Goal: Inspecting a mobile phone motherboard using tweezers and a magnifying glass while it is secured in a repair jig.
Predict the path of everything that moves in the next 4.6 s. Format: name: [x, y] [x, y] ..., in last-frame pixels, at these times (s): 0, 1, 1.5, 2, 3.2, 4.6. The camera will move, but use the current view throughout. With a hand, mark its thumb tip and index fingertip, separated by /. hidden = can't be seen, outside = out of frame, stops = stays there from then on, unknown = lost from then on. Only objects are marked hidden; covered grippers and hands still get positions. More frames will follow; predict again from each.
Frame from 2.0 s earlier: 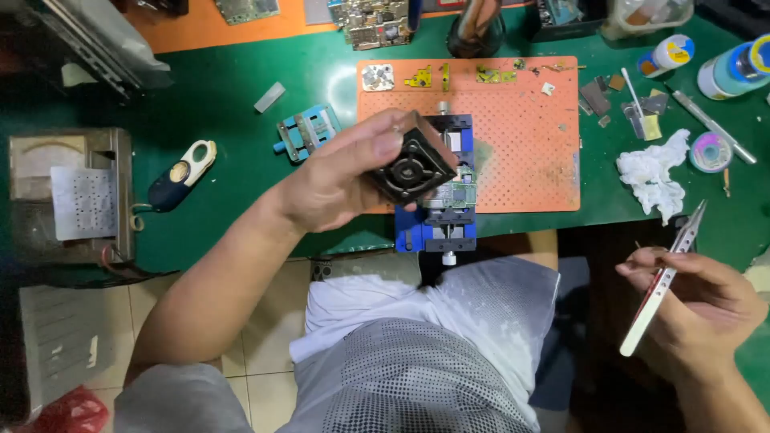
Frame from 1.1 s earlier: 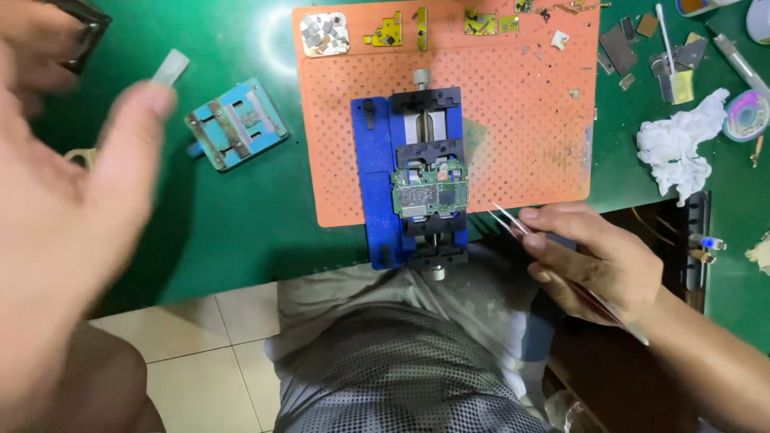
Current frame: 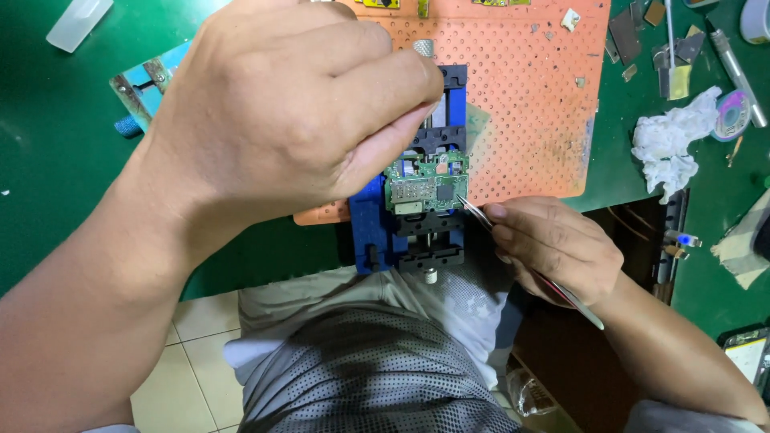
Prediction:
metal tweezers: [532, 265] [530, 263] [529, 261] [534, 261] [599, 239] [579, 258]
blue repair jig with motherboard: [411, 180] [411, 180] [411, 180] [411, 180] [411, 180] [433, 173]
left hand: [428, 74]/[407, 101] [417, 79]/[387, 109] [417, 76]/[385, 111] [413, 74]/[378, 113] [497, 214]/[573, 135] [436, 251]/[523, 62]
right hand: [503, 257]/[496, 241] [499, 251]/[496, 237] [502, 253]/[495, 237] [509, 257]/[504, 236] [592, 248]/[577, 218] [562, 240]/[543, 221]

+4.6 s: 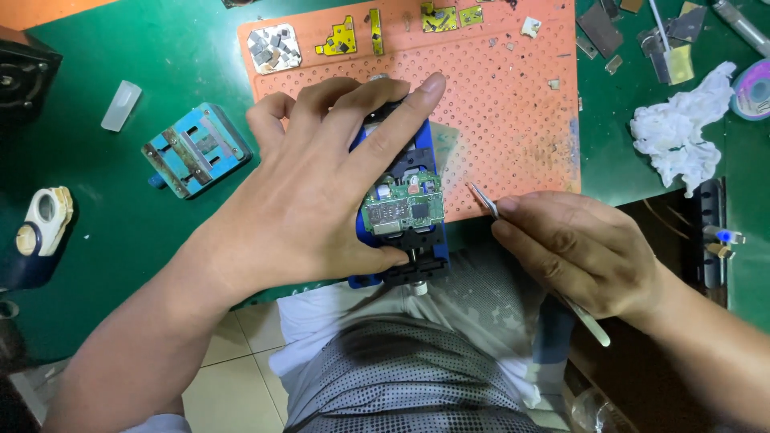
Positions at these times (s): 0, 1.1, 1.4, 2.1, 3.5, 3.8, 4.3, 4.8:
metal tweezers: [539, 265] [531, 262] [528, 261] [529, 267] outside outside outside outside
blue repair jig with motherboard: [401, 192] [399, 195] [398, 195] [397, 194] [381, 174] stops
crumpled white tissue: [679, 130] [679, 130] [679, 130] [679, 130] [679, 130] [679, 130] [697, 149] [699, 147]
left hand: [405, 264]/[432, 91] [407, 269]/[436, 103] [406, 270]/[434, 103] [403, 268]/[434, 99] [442, 164]/[453, 120] [628, 176]/[699, 134] [708, 142]/[733, 112] [703, 143]/[731, 128]
right hand: [523, 248]/[499, 230] [507, 242]/[495, 227] [512, 244]/[494, 225] [504, 244]/[495, 226] outside outside outside outside

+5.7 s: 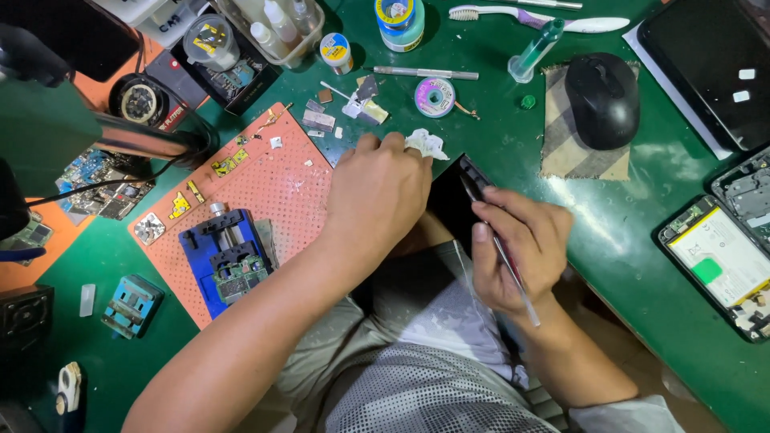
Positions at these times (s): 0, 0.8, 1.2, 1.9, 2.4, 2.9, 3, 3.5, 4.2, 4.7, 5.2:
metal tweezers: [502, 250] [448, 189] [517, 204] [529, 280] [501, 323] [342, 393] [343, 393] [321, 389] [300, 393] [292, 362] hidden
blue repair jig with motherboard: [232, 265] [232, 265] [232, 265] [232, 265] [232, 265] [232, 265] [232, 265] [232, 265] [232, 265] [232, 265] [234, 282]
tiny white tissue wad: hidden hidden [496, 157] hidden hidden hidden [216, 416] [231, 381] [223, 389] [239, 346] hidden
left hand: [431, 165]/[404, 168] [412, 156]/[418, 166] [446, 180]/[419, 174] [441, 263]/[459, 261] [257, 378]/[259, 364] [217, 432]/[222, 407] [205, 431]/[221, 407] [218, 390]/[217, 340] [203, 401]/[180, 334] [193, 398]/[134, 356] [264, 329]/[139, 336]
right hand: [478, 225]/[473, 204] [462, 167]/[451, 167] [511, 155]/[507, 167] [472, 263]/[460, 252] [498, 323]/[449, 294] [338, 406]/[331, 383] [337, 409]/[338, 387] [318, 405]/[318, 387] [294, 403]/[289, 389] [300, 365]/[296, 358] outside/[305, 34]

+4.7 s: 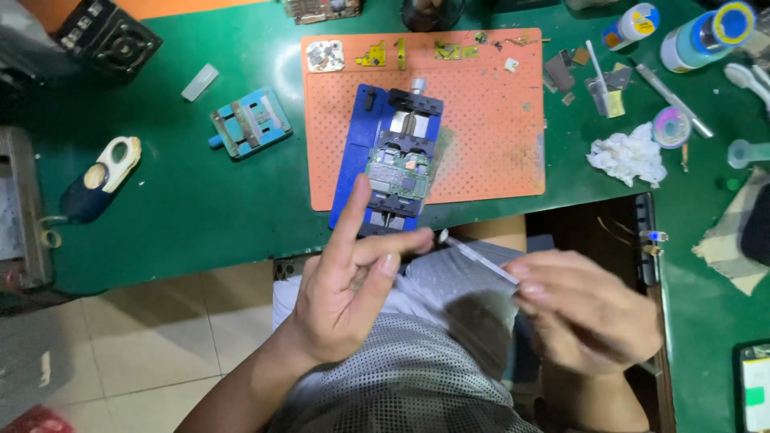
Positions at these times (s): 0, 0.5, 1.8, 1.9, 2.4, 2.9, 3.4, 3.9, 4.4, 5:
metal tweezers: [523, 286] hidden [441, 250] [444, 248] [448, 243] [455, 246] [478, 244] [550, 207] [571, 238] [572, 245]
blue repair jig with motherboard: [390, 160] [389, 168] [395, 161] [396, 160] [393, 157] [390, 158] [396, 158] [397, 184] stops
tiny white tissue wad: [444, 237] hidden [403, 196] [407, 192] [410, 188] [419, 192] [438, 186] [515, 130] [536, 163] [534, 169]
left hand: [397, 263]/[358, 180] [422, 233]/[342, 161] [387, 225]/[344, 126] [386, 224]/[346, 126] [377, 214]/[345, 123] [375, 213]/[347, 124] [402, 194]/[361, 123] [464, 176]/[433, 122] [437, 140]/[459, 123] [437, 107]/[470, 107]
right hand: [533, 294]/[539, 285] outside [435, 245]/[441, 241] [435, 245]/[442, 242] [442, 242]/[445, 242] [446, 248]/[453, 244] [470, 244]/[475, 236] [543, 207]/[556, 198] [564, 237]/[578, 230] [565, 241]/[575, 236]

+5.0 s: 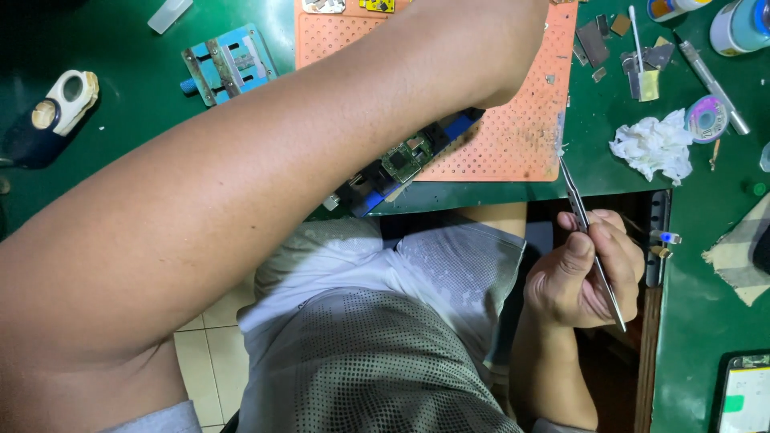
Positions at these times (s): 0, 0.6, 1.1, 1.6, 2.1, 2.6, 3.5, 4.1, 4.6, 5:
metal tweezers: [592, 242] [585, 242] [571, 243] [575, 231] [451, 229] [450, 224] [470, 228] [473, 246] [463, 256] [463, 257]
blue repair jig with motherboard: [401, 152] [401, 152] [401, 152] [401, 152] [391, 120] [395, 120] [389, 120] stops
tiny white tissue wad: [561, 152] [551, 154] [534, 157] [510, 165] [412, 171] [411, 161] hidden hidden hidden hidden
left hand: [455, 68]/[495, 71] [457, 55]/[507, 51] [446, 103]/[476, 79] [461, 89]/[469, 46] [388, 178]/[359, 121] [392, 173]/[356, 116] [394, 188]/[374, 160] [368, 199]/[359, 186] [379, 208]/[361, 191] [382, 209]/[361, 189]
right hand: [585, 237]/[598, 233] [575, 236]/[590, 232] [558, 238]/[574, 234] [568, 232]/[578, 216] [445, 228]/[450, 226] [439, 224]/[444, 227] [464, 235]/[470, 225] [463, 254]/[471, 240] [445, 265]/[453, 257] [441, 265]/[452, 254]

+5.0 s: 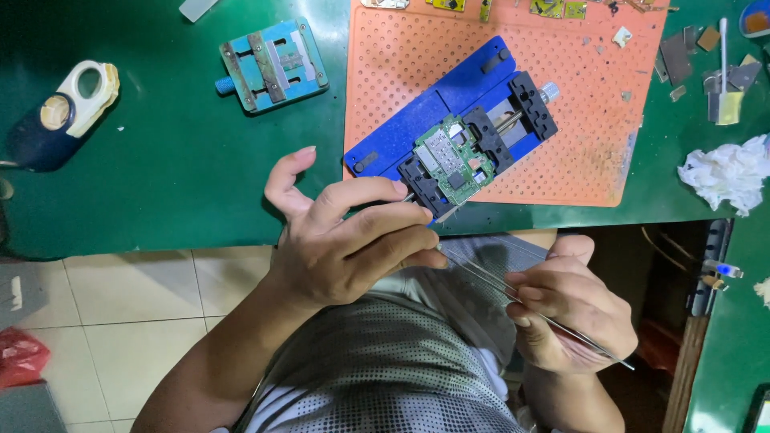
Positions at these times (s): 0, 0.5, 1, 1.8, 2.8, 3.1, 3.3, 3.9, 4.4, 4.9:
metal tweezers: [535, 308] [536, 272] [526, 265] [528, 271] [512, 266] stops
left hand: [455, 256]/[430, 232] [461, 224]/[447, 193] [474, 240]/[462, 184] [462, 241]/[466, 185] [456, 219]/[451, 177] [455, 219]/[450, 181] stops
right hand: [512, 317]/[519, 301] [518, 263]/[523, 263] [512, 261]/[517, 255] [508, 260]/[517, 255] [500, 261]/[506, 263] stops

